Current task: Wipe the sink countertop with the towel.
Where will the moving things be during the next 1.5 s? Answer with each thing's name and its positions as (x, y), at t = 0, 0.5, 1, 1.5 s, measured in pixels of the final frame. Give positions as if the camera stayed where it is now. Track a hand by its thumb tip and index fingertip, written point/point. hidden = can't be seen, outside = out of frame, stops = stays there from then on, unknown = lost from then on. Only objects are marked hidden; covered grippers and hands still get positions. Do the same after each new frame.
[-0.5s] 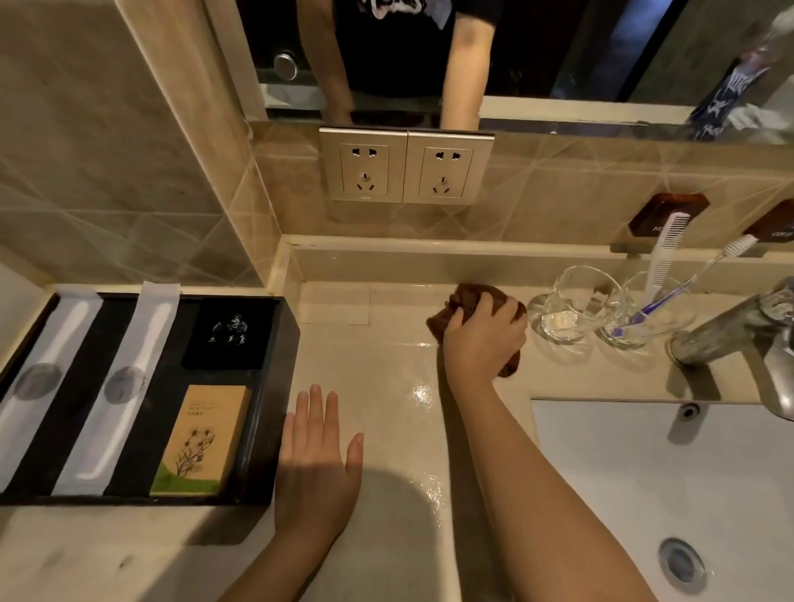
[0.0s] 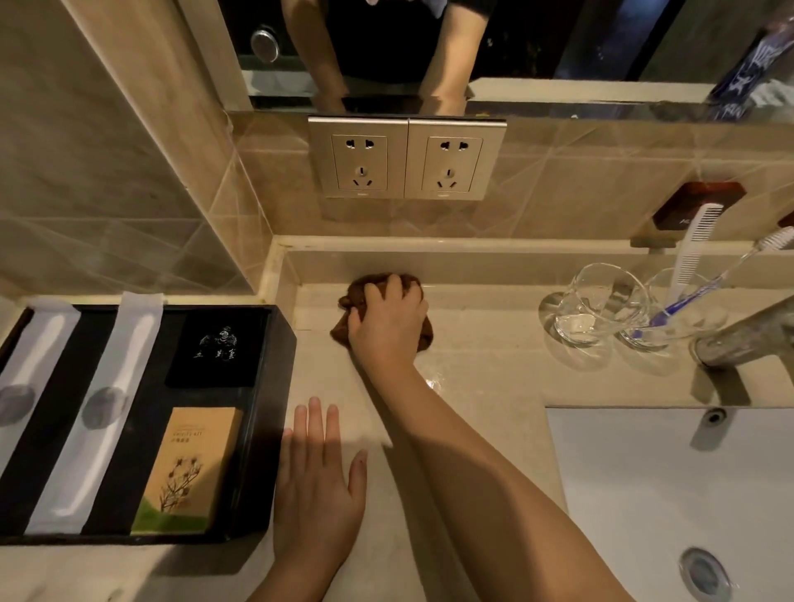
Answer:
brown towel: (381, 313) (343, 324) (481, 450) outside
left hand: (366, 448)/(334, 403) (361, 450)/(330, 409) (358, 450)/(325, 402) outside/(391, 534)
right hand: (359, 310)/(373, 299) (323, 337)/(320, 316) (464, 470)/(459, 438) outside

